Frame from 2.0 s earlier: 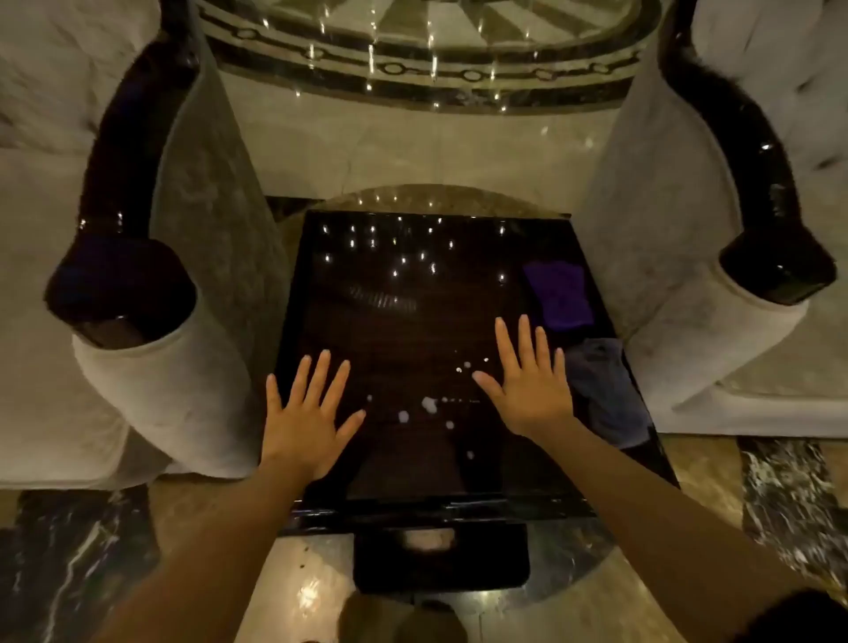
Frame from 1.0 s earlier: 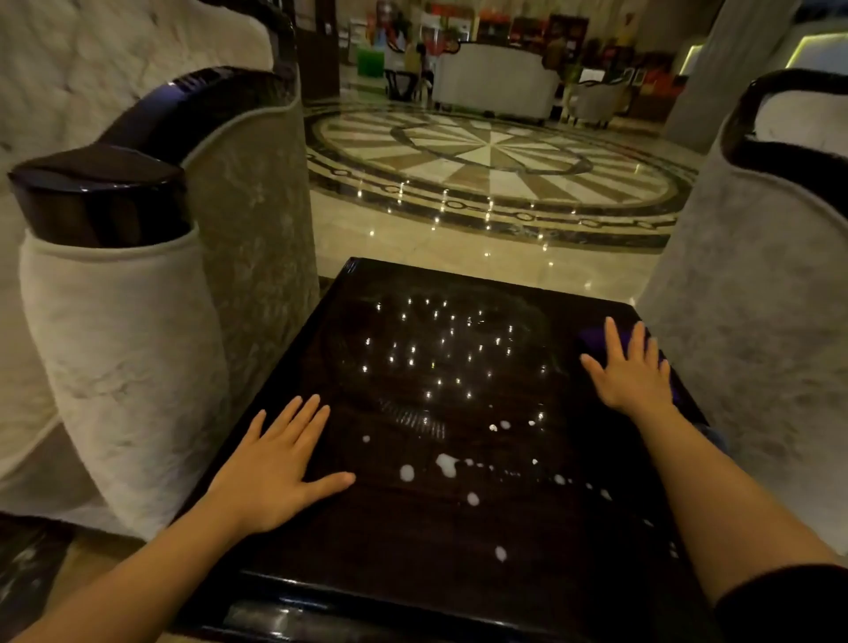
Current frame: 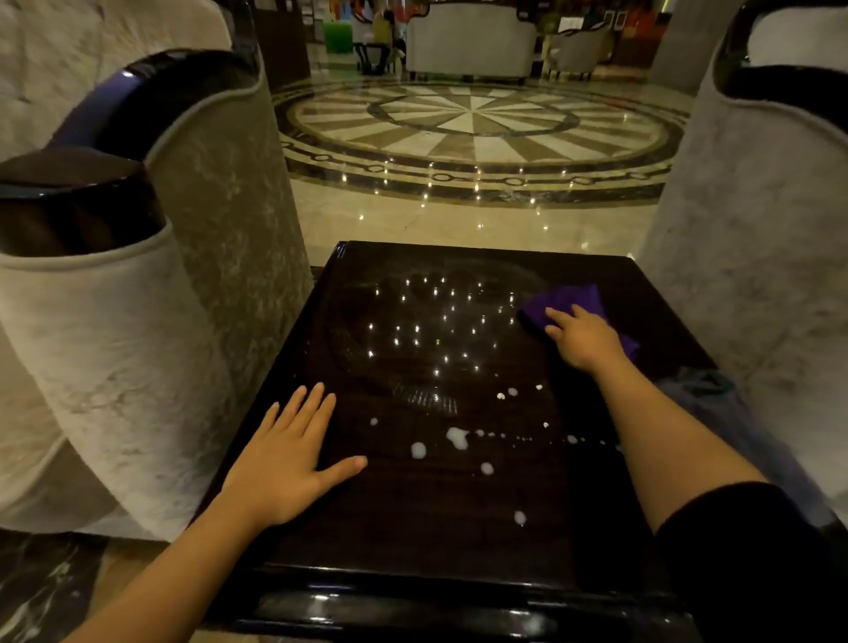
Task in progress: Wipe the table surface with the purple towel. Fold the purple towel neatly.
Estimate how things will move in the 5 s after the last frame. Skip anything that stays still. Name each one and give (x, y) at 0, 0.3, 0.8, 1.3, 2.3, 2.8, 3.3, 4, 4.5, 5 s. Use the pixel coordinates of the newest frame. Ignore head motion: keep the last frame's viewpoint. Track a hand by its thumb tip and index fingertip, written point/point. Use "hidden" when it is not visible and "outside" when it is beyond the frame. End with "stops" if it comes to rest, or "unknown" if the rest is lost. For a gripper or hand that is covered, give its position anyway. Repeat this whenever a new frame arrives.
purple towel: (572, 313) (495, 338) (411, 391) (445, 499) (675, 426) (644, 453) (461, 464) outside outside outside
left hand: (360, 464)/(332, 381) (360, 469)/(331, 385) (368, 466)/(330, 388) (367, 474)/(330, 389) (356, 449)/(330, 389) (357, 448)/(330, 388) (357, 444)/(329, 388) (357, 446)/(356, 406) (499, 638)/(505, 613) (499, 598)/(511, 591)
right hand: (547, 324)/(551, 305) (469, 355)/(461, 334) (408, 410)/(386, 392) (452, 530)/(414, 509) (674, 442)/(677, 403) (631, 432)/(649, 403) (456, 456)/(454, 419) outside/(430, 630) outside/(496, 627) (606, 598)/(563, 548)

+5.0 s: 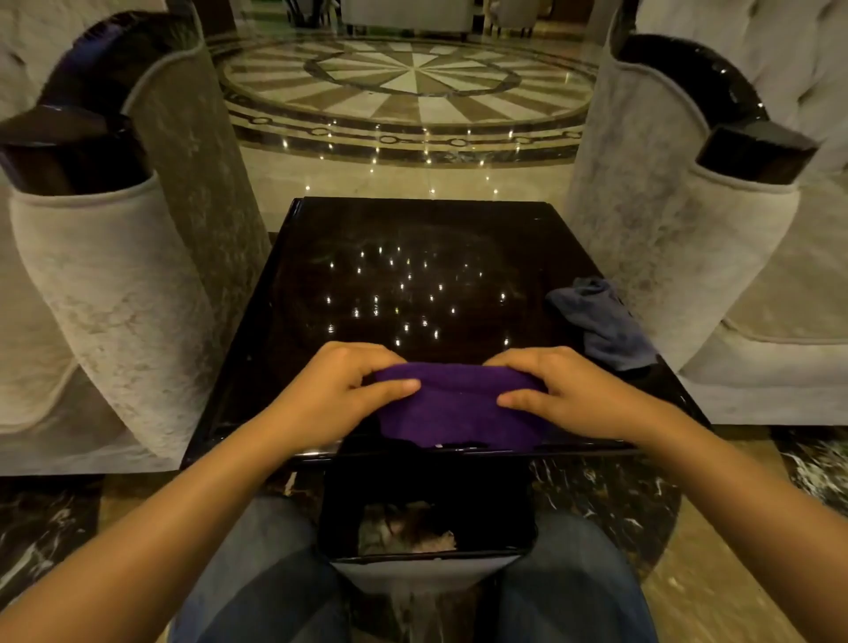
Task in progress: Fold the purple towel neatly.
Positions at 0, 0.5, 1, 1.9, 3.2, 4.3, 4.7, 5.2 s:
purple towel: (457, 406) (448, 397) (438, 392) (457, 366) (439, 434) (443, 333) (441, 344) (419, 338)
left hand: (420, 381)/(429, 385) (404, 392)/(412, 389) (407, 381)/(402, 381) (415, 366)/(411, 364) (410, 429)/(414, 426) (415, 363)/(420, 362) (407, 349)/(397, 350) (351, 348)/(352, 321)
right hand: (489, 395)/(464, 372) (481, 387)/(477, 381) (478, 392)/(476, 383) (495, 372)/(490, 365) (464, 446)/(455, 423) (478, 370)/(466, 360) (474, 354)/(470, 347) (444, 410)/(410, 359)

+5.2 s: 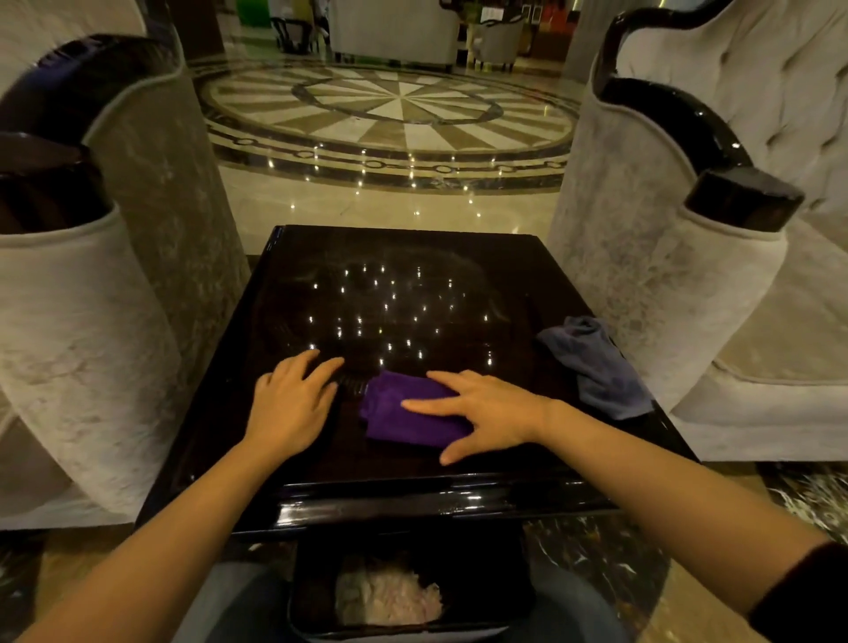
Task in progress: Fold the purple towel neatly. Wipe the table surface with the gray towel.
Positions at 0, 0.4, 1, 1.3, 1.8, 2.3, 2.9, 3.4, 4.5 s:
purple towel: (413, 408) (436, 370) (539, 273) (539, 275) (540, 285) stops
gray towel: (598, 366) (598, 366) (598, 366) (598, 366) (598, 366) (536, 356) (375, 337) (362, 425) (558, 365)
left hand: (333, 380)/(335, 349) (340, 370)/(339, 338) (341, 373)/(338, 339) (340, 372)/(337, 338) (282, 380)/(276, 342) (317, 381)/(318, 349) (314, 387)/(313, 355) stops
right hand: (435, 452)/(398, 395) (441, 374)/(421, 351) (524, 288)/(541, 274) (531, 285)/(538, 268) (525, 355)/(537, 317) (508, 349)/(522, 322) (369, 343)/(348, 317) (381, 439)/(331, 423) (531, 364)/(539, 334)

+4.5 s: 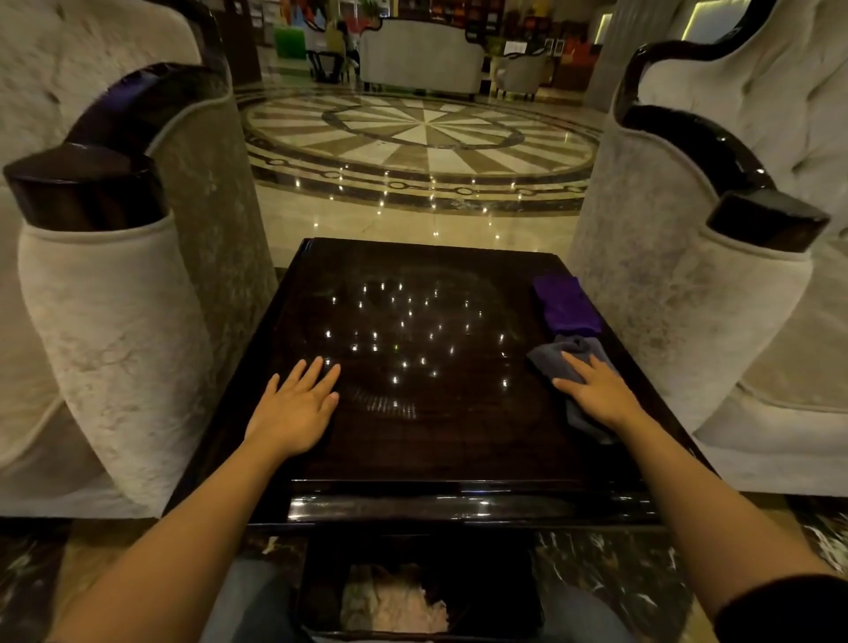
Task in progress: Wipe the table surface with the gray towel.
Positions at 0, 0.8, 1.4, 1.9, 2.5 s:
gray towel: (578, 382) (376, 466) (552, 369) (607, 396) (618, 359)
left hand: (334, 390)/(334, 359) (332, 395)/(334, 361) (334, 390)/(334, 359) (337, 391)/(335, 360) (368, 318)/(354, 282)
right hand: (551, 380)/(559, 351) (368, 477)/(341, 443) (549, 368)/(543, 335) (564, 379)/(583, 353) (462, 323)/(497, 277)

